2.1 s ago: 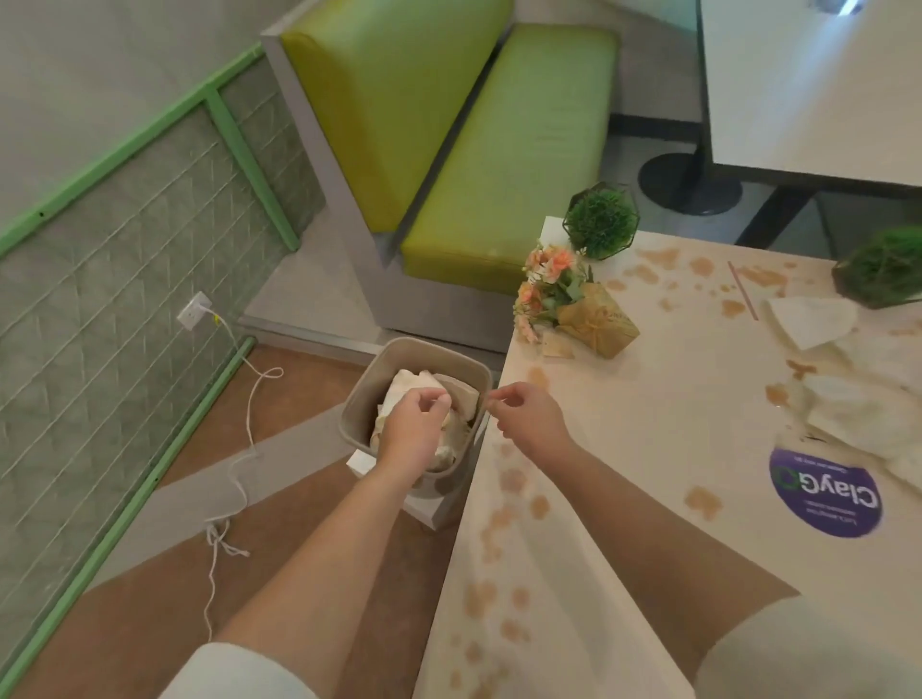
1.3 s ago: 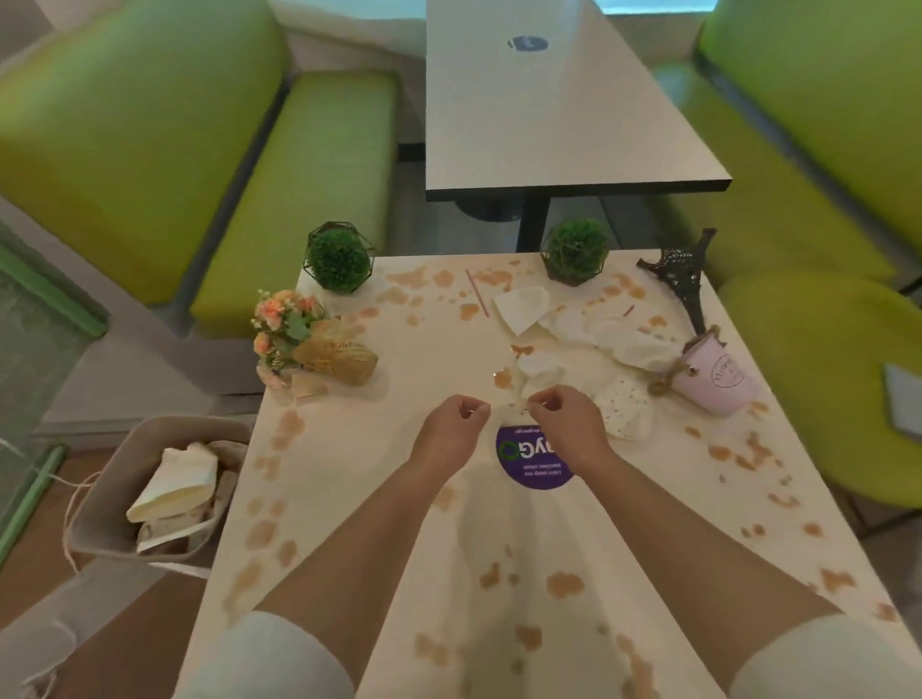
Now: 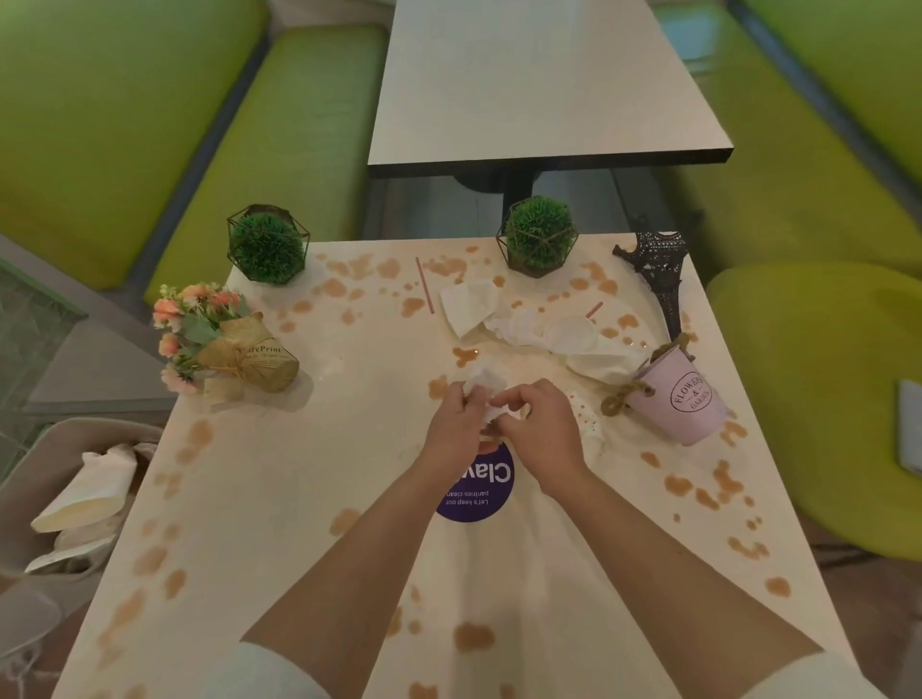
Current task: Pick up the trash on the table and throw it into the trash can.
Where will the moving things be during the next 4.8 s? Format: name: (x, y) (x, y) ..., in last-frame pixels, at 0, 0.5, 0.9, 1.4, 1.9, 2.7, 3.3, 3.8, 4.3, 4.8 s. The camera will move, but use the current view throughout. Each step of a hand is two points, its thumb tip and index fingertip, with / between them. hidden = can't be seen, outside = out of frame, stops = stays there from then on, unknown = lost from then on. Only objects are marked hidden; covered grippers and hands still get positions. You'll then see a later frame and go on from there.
small crumpled white tissue: (487, 389) (443, 400) (372, 430) (133, 466) outside hidden hidden hidden hidden hidden
flattened white paper cup: (483, 405) (496, 402) (442, 406) (217, 450) (83, 485) hidden hidden hidden hidden hidden
flattened polka-dot paper cup: (586, 422) (586, 422) (586, 422) (586, 422) (586, 422) (586, 422) (586, 422) (586, 422) (557, 448) (519, 449)
left hand: (480, 386)/(490, 395) (433, 392)/(442, 406) (351, 428)/(354, 400) (114, 461)/(129, 473) outside (49, 497)/(62, 491) (287, 435)/(296, 435) (477, 439)/(473, 428) (539, 466)/(518, 442) (502, 451)/(504, 457)
right hand: (494, 413)/(489, 403) (524, 400)/(531, 376) (475, 392)/(484, 376) (251, 439)/(261, 421) (99, 462)/(104, 445) (109, 463)/(114, 460) (339, 439)/(337, 431) (551, 446)/(548, 427) (579, 464)/(589, 422) (536, 448)/(539, 436)

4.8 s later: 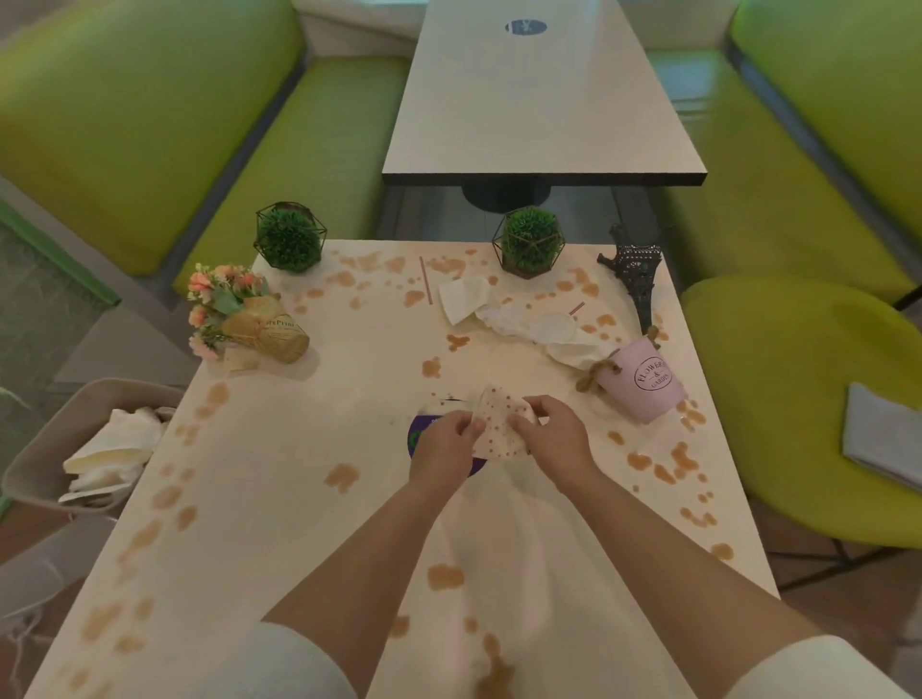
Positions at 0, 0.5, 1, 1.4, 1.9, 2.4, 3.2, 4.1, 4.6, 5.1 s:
flattened polka-dot paper cup: (498, 424) (349, 412) (154, 437) (113, 400) (128, 415) (142, 429) stops
long crumpled white tissue: (517, 321) (517, 321) (517, 321) (517, 321) (517, 321) (517, 321) (499, 317) (477, 329) (471, 312) (443, 330)
round translucent plastic lid: (555, 330) (555, 330) (555, 330) (555, 330) (555, 330) (555, 330) (555, 330) (555, 330) (546, 330) (523, 319)
left hand: (480, 416)/(483, 424) (310, 412)/(326, 416) (103, 445)/(127, 449) (34, 443)/(51, 432) (64, 412)/(81, 408) (269, 339)/(272, 350) (431, 331)/(440, 335) (489, 318)/(491, 332) (483, 297)/(485, 319) (437, 312)/(449, 325)
right hand: (510, 416)/(515, 407) (335, 422)/(352, 406) (115, 449)/(151, 431) (71, 411)/(104, 375) (127, 402)/(133, 404) (317, 341)/(317, 346) (500, 325)/(499, 296) (484, 333)/(490, 333) (539, 318)/(577, 312) (533, 309)/(542, 315)

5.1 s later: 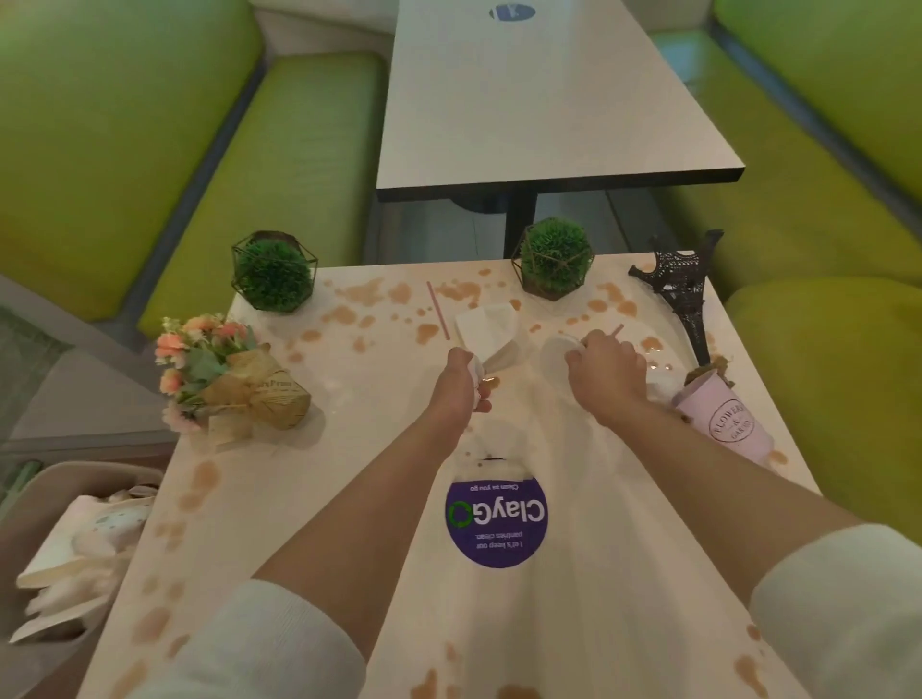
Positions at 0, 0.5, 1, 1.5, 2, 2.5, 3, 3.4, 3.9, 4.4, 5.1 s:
long crumpled white tissue: (474, 378) (315, 450) (26, 572) (2, 582) outside hidden hidden hidden hidden hidden hidden
round translucent plastic lid: (563, 355) (359, 446) (118, 555) (59, 557) (43, 585) stops
flattened white paper cup: (487, 330) (487, 330) (487, 330) (487, 330) (487, 330) (487, 330) (487, 330) (483, 332) (482, 338) (440, 342) (192, 449)
left hand: (467, 358)/(483, 374) (311, 445)/(314, 424) (29, 569)/(1, 568) outside outside (116, 476)/(131, 479) (358, 375)/(365, 384) (449, 347)/(443, 349) (479, 340)/(457, 336) (420, 350)/(401, 329) (109, 463)/(109, 446)
right hand: (577, 344)/(586, 349) (374, 429)/(385, 432) (113, 543)/(133, 542) (29, 552)/(53, 535) (40, 565)/(54, 541) (164, 484)/(160, 495) (417, 376)/(416, 383) (510, 330)/(513, 321) (500, 322)/(513, 313) (452, 343)/(473, 349) (150, 459)/(145, 467)

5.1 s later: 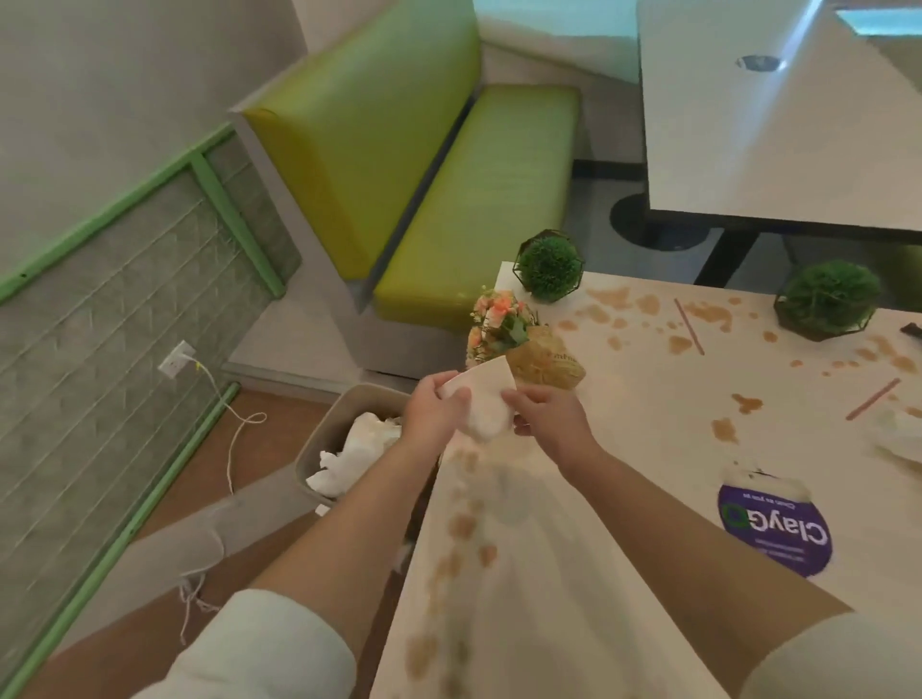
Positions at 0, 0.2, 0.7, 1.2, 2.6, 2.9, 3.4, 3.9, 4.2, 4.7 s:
flattened white paper cup: (483, 396) (427, 408) (365, 412) (359, 428) stops
pink straw: (690, 327) (690, 327) (690, 327) (690, 327) (688, 322) (684, 328) (708, 336) (752, 346) (776, 372) (760, 375)
pink straw: (873, 399) (873, 399) (873, 399) (873, 399) (873, 399) (873, 399) (873, 399) (873, 399) (855, 404) (825, 413)
left hand: (463, 388)/(457, 375) (389, 393)/(395, 389) (313, 419)/(322, 413) (418, 383)/(422, 395) (661, 347)/(660, 356) (667, 350)/(669, 356) (690, 357)/(692, 365) (780, 361)/(778, 372) (804, 373)/(798, 381) (788, 376)/(782, 382)
right hand: (507, 391)/(501, 397) (433, 398)/(442, 400) (358, 409)/(357, 401) (465, 378)/(463, 386) (707, 345)/(713, 354) (698, 344)/(718, 357) (720, 362)/(726, 380) (780, 387)/(780, 392) (855, 389)/(842, 391) (862, 400)/(853, 395)

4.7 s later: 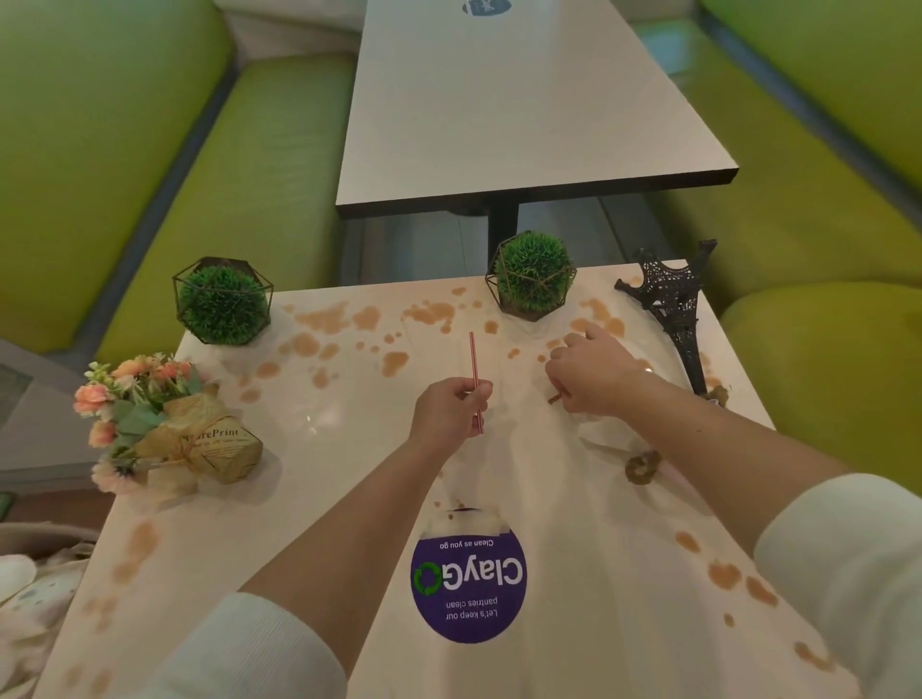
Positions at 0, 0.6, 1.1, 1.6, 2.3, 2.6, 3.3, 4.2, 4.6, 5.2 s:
pink straw: (475, 379) (433, 374) (265, 458) outside hidden hidden hidden hidden hidden hidden
pink straw: (556, 398) (485, 338) (352, 453) (79, 573) hidden hidden hidden hidden hidden hidden
flattened white paper cup: (611, 432) (611, 432) (611, 432) (611, 432) (611, 432) (611, 432) (611, 432) (594, 426) (549, 408) (313, 498)
left hand: (485, 382)/(488, 387) (442, 379)/(446, 385) (271, 471)/(269, 461) outside outside (23, 586)/(43, 584) (425, 460)/(429, 464) (522, 441)/(531, 442) (517, 414)/(509, 418) (298, 508)/(306, 502)
right hand: (567, 386)/(563, 380) (483, 348)/(475, 329) (300, 439)/(309, 426) outside/(6, 558) (33, 593)/(35, 584) (84, 574)/(90, 578) (493, 465)/(491, 477) (615, 431)/(606, 405) (552, 398)/(549, 412) (329, 495)/(333, 496)

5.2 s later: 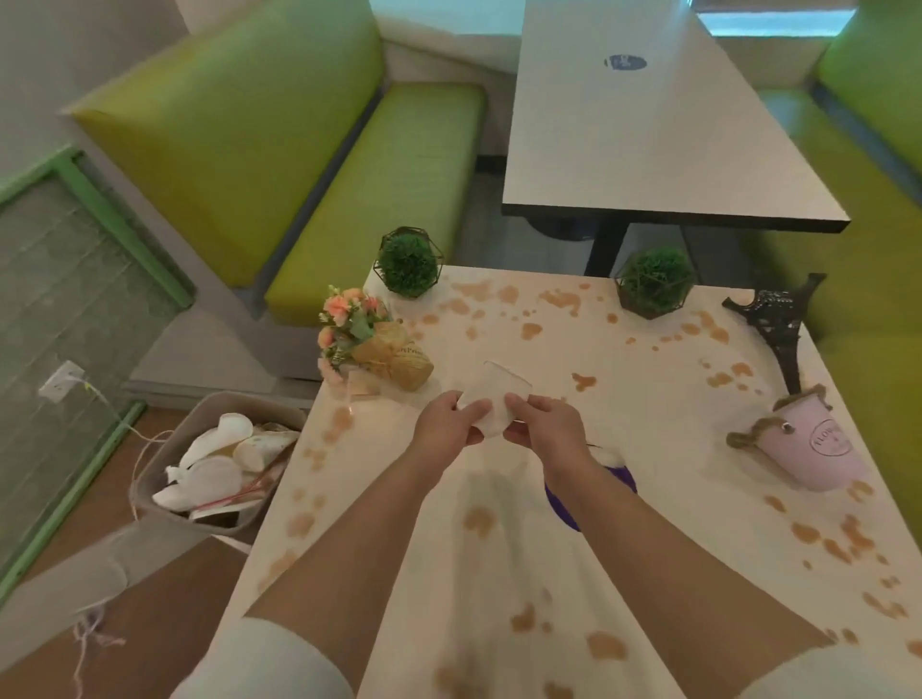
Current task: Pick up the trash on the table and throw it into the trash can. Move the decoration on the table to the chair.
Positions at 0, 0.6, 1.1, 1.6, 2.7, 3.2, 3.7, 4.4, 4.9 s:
flattened white paper cup: (496, 398) (259, 430) (214, 481) (213, 491) (219, 496) (219, 496) hidden hidden hidden
pink bucket with rope handles: (810, 442) (810, 442) (810, 442) (810, 442) (810, 442) (810, 442) (788, 438) (749, 442) (678, 423)
left hand: (485, 402)/(484, 403) (241, 446)/(255, 447) (149, 507)/(153, 487) (179, 515)/(128, 488) (361, 433)/(367, 435) (600, 448)/(595, 452) (783, 435)/(743, 424) (754, 399)/(721, 407) (676, 433)/(657, 389)
right hand: (508, 398)/(506, 401) (265, 437)/(277, 437) (235, 467)/(217, 438) (233, 493)/(235, 483) (406, 439)/(409, 445) (671, 466)/(654, 460) (853, 445)/(839, 432) (814, 414)/(796, 422) (752, 427)/(736, 433)

